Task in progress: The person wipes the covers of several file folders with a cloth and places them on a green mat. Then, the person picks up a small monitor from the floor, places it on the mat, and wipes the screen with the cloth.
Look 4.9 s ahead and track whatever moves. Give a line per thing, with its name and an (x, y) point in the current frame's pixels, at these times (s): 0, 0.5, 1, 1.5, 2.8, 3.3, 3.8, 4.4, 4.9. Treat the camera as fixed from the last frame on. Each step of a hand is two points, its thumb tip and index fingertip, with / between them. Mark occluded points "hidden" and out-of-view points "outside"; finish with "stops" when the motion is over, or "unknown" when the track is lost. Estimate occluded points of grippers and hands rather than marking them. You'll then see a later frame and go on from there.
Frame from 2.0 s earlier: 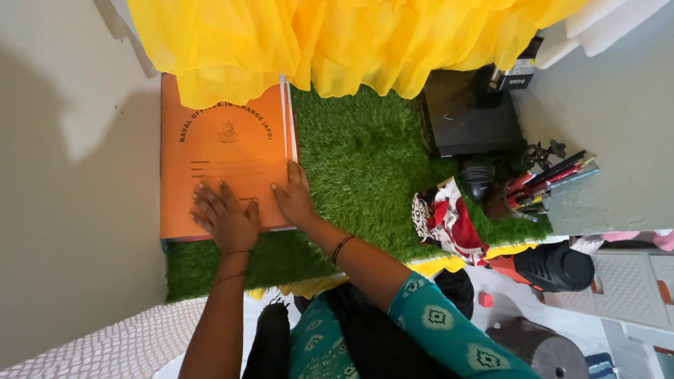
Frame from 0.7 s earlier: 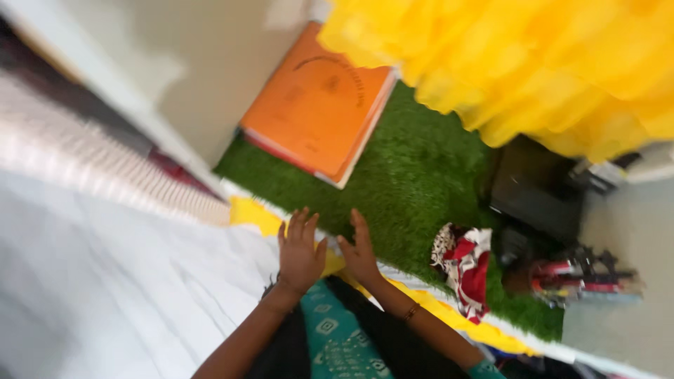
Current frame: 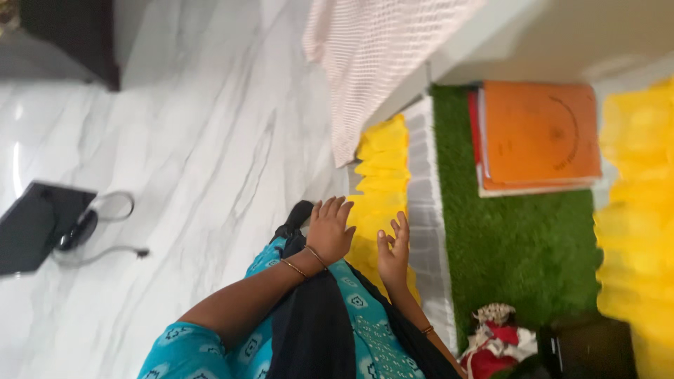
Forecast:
small black monitor: (40, 226) (40, 226) (40, 226) (40, 226) (40, 226) (40, 226) (40, 226) (34, 235) (54, 238)
black power cord: (95, 258) (95, 258) (95, 258) (95, 258) (95, 258) (95, 258) (83, 263) (81, 280) (35, 269)
left hand: (352, 229)/(350, 202) (284, 224)/(268, 202) (181, 233)/(157, 218) (67, 261)/(35, 254) (30, 266)/(32, 270) (61, 258)/(58, 263) (77, 255)/(68, 264) (60, 278)/(66, 279) (26, 275)/(11, 278)
right hand: (381, 233)/(399, 213) (311, 222)/(319, 195) (213, 215)/(216, 183) (99, 236)/(99, 203) (41, 240)/(41, 209) (81, 222)/(89, 197) (86, 201)/(79, 177) (66, 191)/(55, 177) (63, 193)/(54, 183)

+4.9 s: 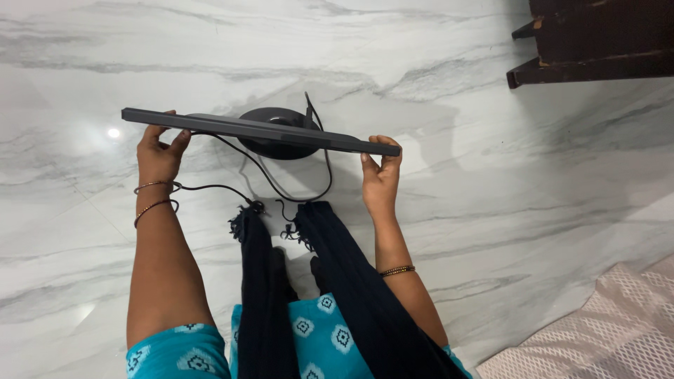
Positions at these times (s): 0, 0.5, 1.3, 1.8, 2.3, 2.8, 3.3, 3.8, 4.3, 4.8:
small black monitor: (263, 133) (263, 139) (254, 217) (242, 365) outside hidden hidden hidden outside outside
black power cord: (202, 134) (199, 186) (235, 235) outside outside hidden hidden hidden hidden outside
left hand: (190, 136)/(171, 114) (189, 136)/(171, 122) (129, 217)/(101, 196) outside unknown
right hand: (363, 155)/(378, 137) (365, 160)/(380, 147) (400, 258)/(422, 240) outside unknown

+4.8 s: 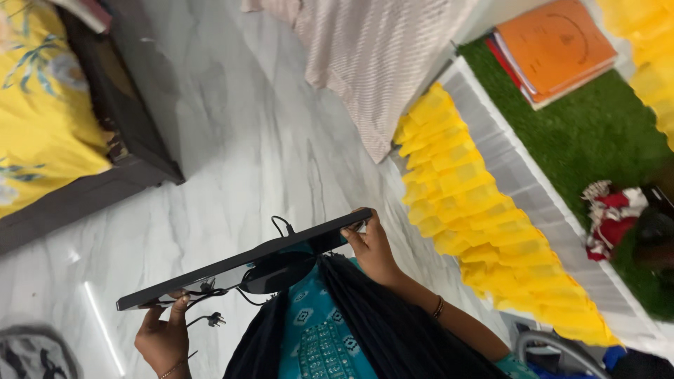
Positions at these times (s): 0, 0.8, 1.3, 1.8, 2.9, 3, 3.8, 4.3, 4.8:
small black monitor: (256, 262) (352, 221) (410, 204) (463, 170) (603, 100) (622, 94) outside outside outside
black power cord: (211, 294) (282, 231) (328, 196) (380, 157) (494, 92) (508, 89) (591, 84) (606, 70) (624, 65)
left hand: (186, 298)/(166, 313) (277, 215)/(266, 211) (322, 183)/(317, 180) (381, 141)/(366, 127) (500, 70)/(496, 55) (513, 66)/(510, 50) (600, 50)/(592, 36) (619, 42)/(599, 30) (640, 38)/(621, 32)
right hand: (344, 230)/(351, 215) (445, 230)/(461, 219) (500, 243)/(514, 240) (539, 230)/(555, 230) outside outside outside outside outside

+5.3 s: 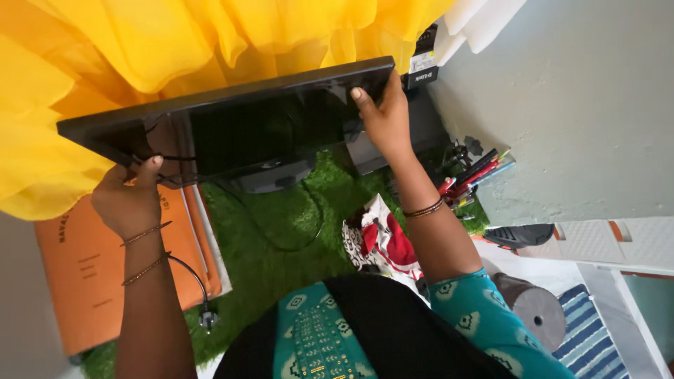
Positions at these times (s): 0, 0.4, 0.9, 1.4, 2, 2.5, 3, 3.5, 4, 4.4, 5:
small black monitor: (244, 131) (240, 114) (239, 105) (237, 106) (237, 100) (237, 100) (241, 98) (234, 107) (231, 110) stops
black power cord: (200, 179) (203, 165) (203, 156) (202, 160) (217, 173) (271, 228) (278, 230) (287, 226) (294, 220) (302, 213) (328, 179)
left hand: (158, 163)/(139, 177) (158, 152)/(141, 163) (161, 138)/(147, 145) (162, 138)/(147, 147) (180, 146)/(125, 143) (288, 87)/(267, 63) (303, 56)/(279, 43) (285, 68)/(260, 57) (287, 75)/(262, 63) (292, 75)/(265, 65) (306, 81)/(276, 74)
right hand: (354, 91)/(375, 63) (347, 80)/(364, 56) (343, 72)/(367, 45) (337, 88)/(365, 57) (324, 149)/(343, 126) (300, 185)/(307, 175) (301, 183)/(307, 174) (319, 174)/(320, 163) (340, 171)/(334, 157) (356, 161)/(357, 144) (375, 111)/(379, 85)

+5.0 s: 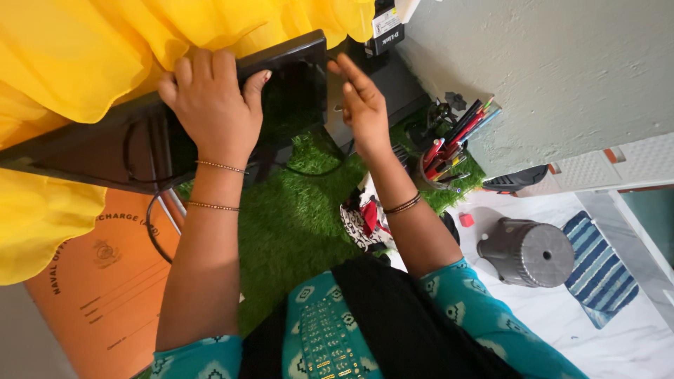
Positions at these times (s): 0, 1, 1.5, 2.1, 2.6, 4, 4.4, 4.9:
small black monitor: (192, 126) (204, 115) (197, 108) (195, 107) (194, 104) (207, 112) stops
red and white patterned cloth: (370, 217) (370, 217) (370, 217) (370, 217) (370, 217) (370, 217) (370, 217) (433, 235)
black power cord: (311, 175) (308, 188) (302, 187) (276, 179) (276, 179) (267, 195) (309, 231) (291, 210)
left hand: (264, 73)/(230, 73) (268, 63)/(239, 57) (259, 43)/(228, 40) (223, 66)/(197, 42) (141, 167)/(88, 164) (213, 211)/(211, 216) (281, 247)/(284, 262) (246, 240)/(258, 257)
right hand: (347, 88)/(345, 59) (362, 141)/(359, 121) (346, 158)/(348, 137) (312, 160)/(318, 123) (310, 109)/(332, 64) (319, 220)/(306, 204) (333, 240)/(321, 224) (358, 245)/(364, 220)

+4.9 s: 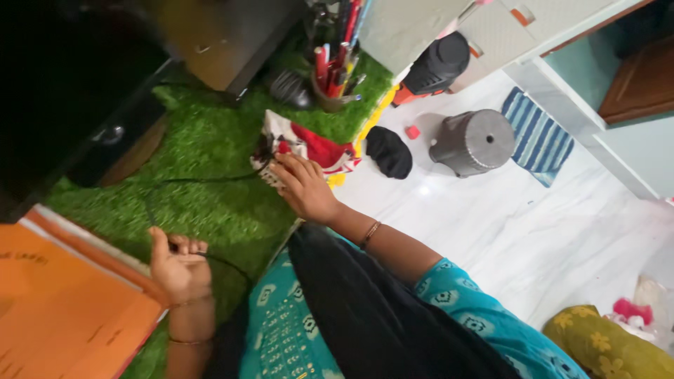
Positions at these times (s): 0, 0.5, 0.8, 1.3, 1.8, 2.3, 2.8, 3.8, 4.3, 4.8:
small black monitor: (58, 74) (58, 74) (58, 74) (58, 74) (58, 74) (58, 74) (58, 74) (58, 74) (58, 74) (16, 88)
red and white patterned cloth: (300, 152) (287, 150) (298, 127) (213, 162) (215, 169) (235, 174) (240, 173) (242, 168) (231, 182) (122, 154)
black power cord: (168, 182) (169, 180) (158, 185) (155, 202) (233, 230) (257, 234) (260, 237) (252, 238) stops
left hand: (152, 231)/(174, 244) (172, 225)/(166, 218) (170, 254)/(158, 247) (217, 234)/(218, 241) (235, 311)/(240, 315) (254, 313)/(257, 313) (265, 320)/(271, 319) (179, 319)/(186, 327) outside outside
right hand: (281, 193)/(273, 165) (299, 161)/(281, 128) (321, 135)/(295, 109) (242, 155)/(199, 157) (236, 159)/(197, 160) (242, 163)/(213, 163) (241, 163)/(216, 162) (243, 158)/(220, 153) (242, 174)/(214, 168) (117, 161)/(94, 140)

